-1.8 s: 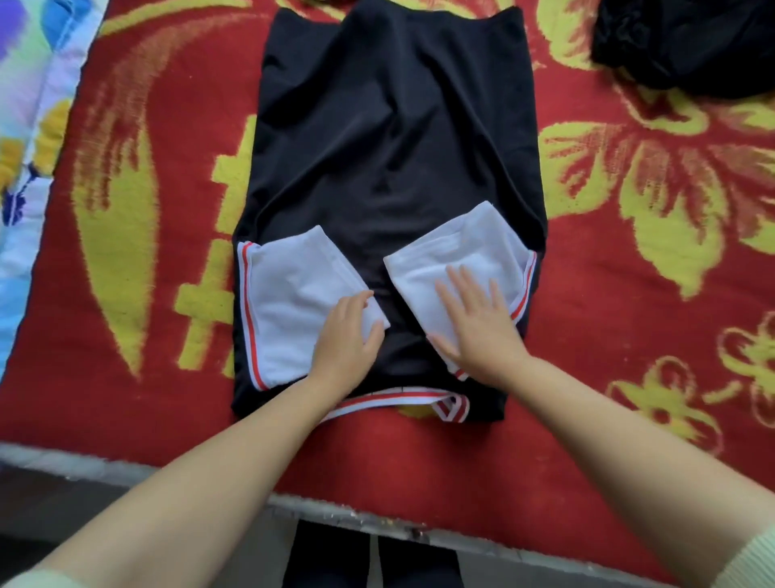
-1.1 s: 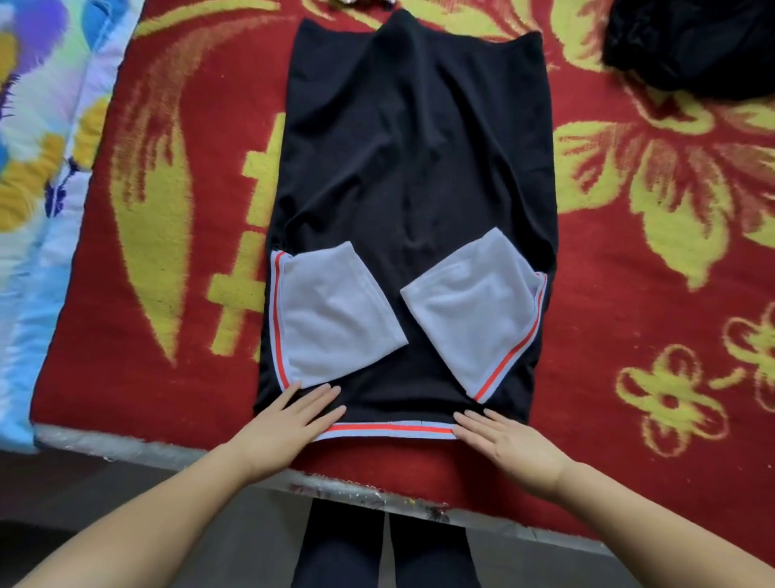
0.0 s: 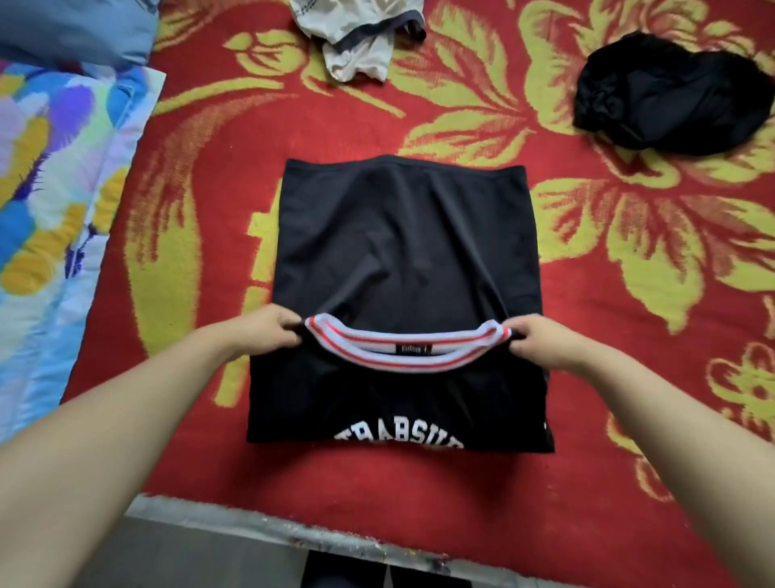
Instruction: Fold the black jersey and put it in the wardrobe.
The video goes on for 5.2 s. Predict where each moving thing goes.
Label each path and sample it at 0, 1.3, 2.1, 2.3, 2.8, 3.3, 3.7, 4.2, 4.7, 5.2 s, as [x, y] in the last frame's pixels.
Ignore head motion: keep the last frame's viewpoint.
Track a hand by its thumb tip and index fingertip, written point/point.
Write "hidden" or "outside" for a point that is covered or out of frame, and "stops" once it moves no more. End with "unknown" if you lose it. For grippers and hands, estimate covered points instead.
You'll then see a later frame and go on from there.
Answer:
black jersey with number 23: [406, 309] [404, 348] [403, 329] [403, 329] [404, 327] [410, 325] [443, 325] [509, 342] [488, 325] [487, 317]
left hand: [294, 342]/[300, 348] [279, 443]/[312, 420] [326, 276]/[315, 246] [344, 302]/[331, 274] [316, 288]/[306, 250] [293, 269]/[283, 271] [373, 238]/[370, 236] [525, 294]/[513, 271] [437, 399]/[468, 339] [438, 356]/[475, 323]
right hand: [517, 346]/[494, 348] [511, 457]/[482, 428] [477, 285]/[482, 256] [455, 305]/[461, 280] [459, 311]/[464, 276] [294, 375]/[294, 380] [372, 383]/[370, 379] [545, 419]/[531, 409] [508, 400]/[507, 332] [532, 370]/[502, 328]

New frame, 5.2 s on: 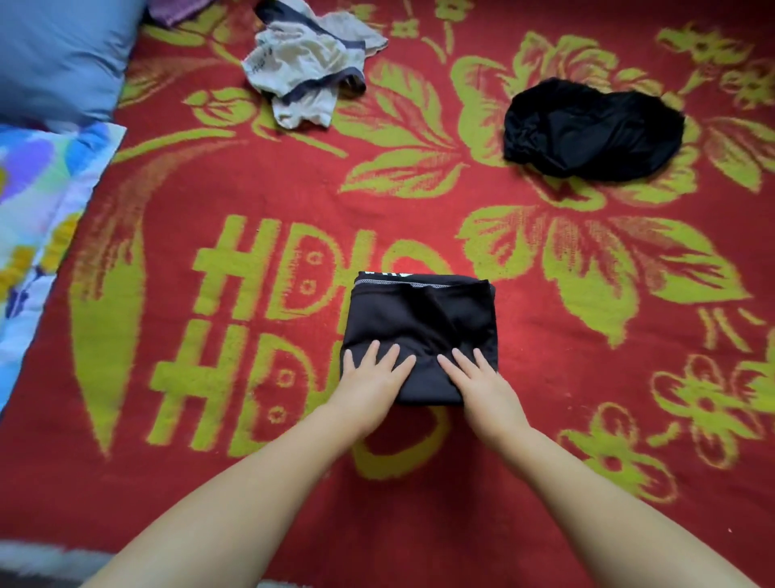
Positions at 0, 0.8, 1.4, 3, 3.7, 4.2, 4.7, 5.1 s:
black jersey with number 23: [420, 337] outside hidden outside outside outside outside hidden
left hand: [373, 380]/[411, 344] outside unknown
right hand: [472, 391]/[440, 349] outside outside outside outside unknown

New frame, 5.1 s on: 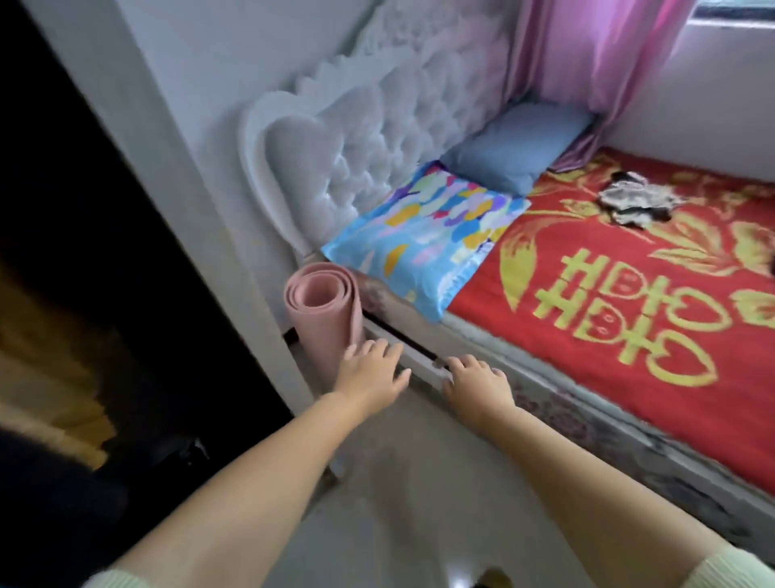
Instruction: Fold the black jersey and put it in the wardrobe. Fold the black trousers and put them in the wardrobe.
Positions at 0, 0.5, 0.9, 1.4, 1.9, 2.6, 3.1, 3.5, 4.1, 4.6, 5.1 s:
plain black garment (trousers): hidden outside outside outside outside outside outside outside [768, 338] [738, 285] outside
left hand: [409, 367]/[401, 338] [651, 319]/[638, 297] [717, 320]/[707, 305] outside/[767, 266] outside [744, 327]/[742, 312] [751, 324]/[741, 311] [724, 340]/[733, 325] [698, 322]/[703, 318] [692, 237]/[712, 235] outside
right hand: [444, 375]/[448, 364] [692, 340]/[695, 334] outside outside outside outside outside [761, 353]/[761, 357] [719, 344]/[719, 329] outside outside

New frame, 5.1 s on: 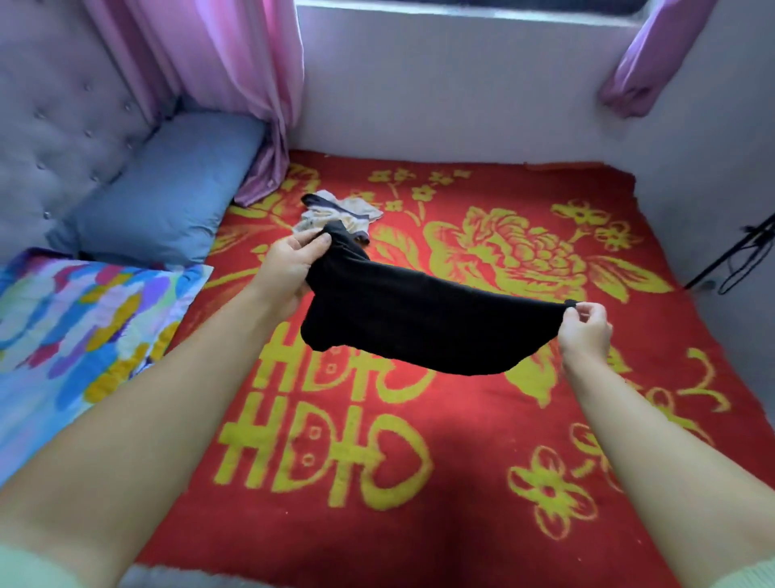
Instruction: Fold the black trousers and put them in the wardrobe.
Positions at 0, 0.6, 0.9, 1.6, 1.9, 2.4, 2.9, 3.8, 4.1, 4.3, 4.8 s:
plain black garment (trousers): [430, 321] [458, 323] [473, 328] [428, 315] [458, 334] [487, 301] [469, 246] [482, 302] [443, 310] [471, 320] [489, 332]
left hand: [329, 239]/[340, 234] [397, 243]/[396, 223] [464, 256]/[476, 245] [362, 248]/[398, 242] [494, 260]/[470, 233] [480, 352]/[473, 249] [428, 226]/[421, 234] [374, 124]/[373, 129] [333, 85]/[340, 90] [460, 203]/[450, 143] [494, 185]/[482, 171]
right hand: [575, 312]/[575, 307] [507, 225]/[495, 218] [464, 191]/[456, 178] [479, 222]/[481, 230] [474, 211]/[479, 222] [530, 134]/[528, 141] [583, 94]/[580, 102] [611, 159]/[619, 192] [563, 231]/[560, 242] [533, 151]/[526, 163] [500, 169]/[472, 175]

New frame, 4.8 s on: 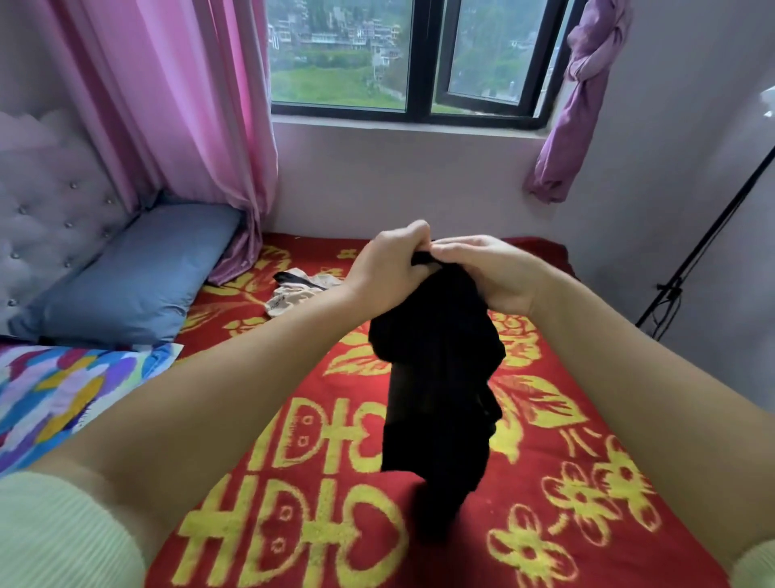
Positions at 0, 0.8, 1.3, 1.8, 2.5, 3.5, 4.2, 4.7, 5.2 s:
plain black garment (trousers): [438, 382] [376, 395] [454, 411] [405, 382] [384, 335] [398, 348] [357, 352] [324, 311] [348, 332]
left hand: [430, 265]/[419, 255] [269, 240]/[284, 241] [426, 352]/[429, 301] [346, 241]/[364, 241] [255, 221]/[266, 235] [368, 245]/[405, 221] [370, 183]/[365, 203] [360, 149]/[350, 170] [317, 126]/[310, 151]
right hand: [430, 254]/[412, 259] [438, 300]/[427, 327] [406, 267]/[409, 294] [504, 295]/[486, 297] [498, 232]/[484, 238] [386, 244]/[383, 247] [430, 291]/[428, 293] [379, 323]/[368, 294] [416, 297]/[404, 306]

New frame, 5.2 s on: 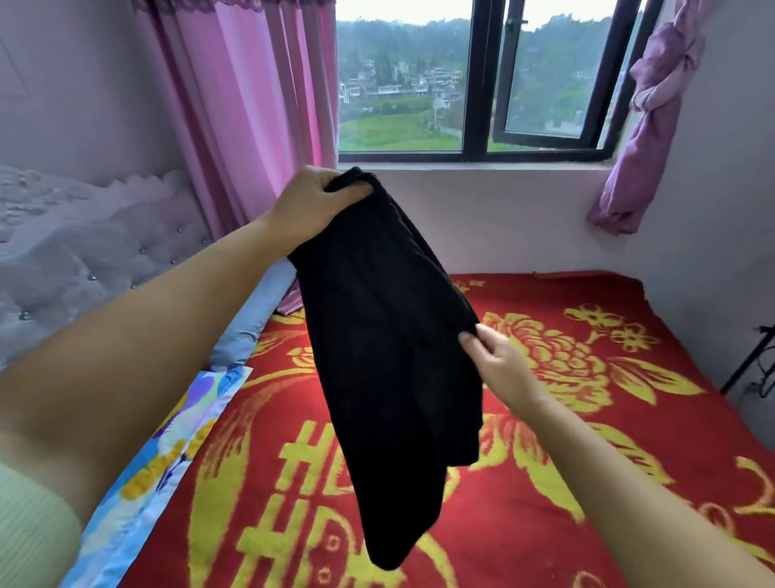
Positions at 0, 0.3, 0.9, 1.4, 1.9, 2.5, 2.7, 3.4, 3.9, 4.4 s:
plain black garment (trousers): [394, 364] [410, 382] [413, 355] [401, 237] [430, 503] [439, 541] [437, 543] [446, 529] [444, 518] [434, 504]
left hand: [370, 182]/[364, 204] [343, 207]/[343, 223] [376, 228]/[368, 246] [369, 129]/[370, 134] outside outside outside/[481, 580] [428, 458]/[416, 449] [413, 410]/[414, 416] [406, 397]/[406, 407]
right hand: [460, 332]/[448, 341] [495, 299]/[499, 313] [521, 324]/[527, 336] [517, 232]/[503, 231] [547, 527]/[525, 510] [544, 554]/[532, 541] [497, 562]/[506, 547] [520, 581]/[513, 555] [531, 568]/[529, 572] [457, 533]/[469, 538]

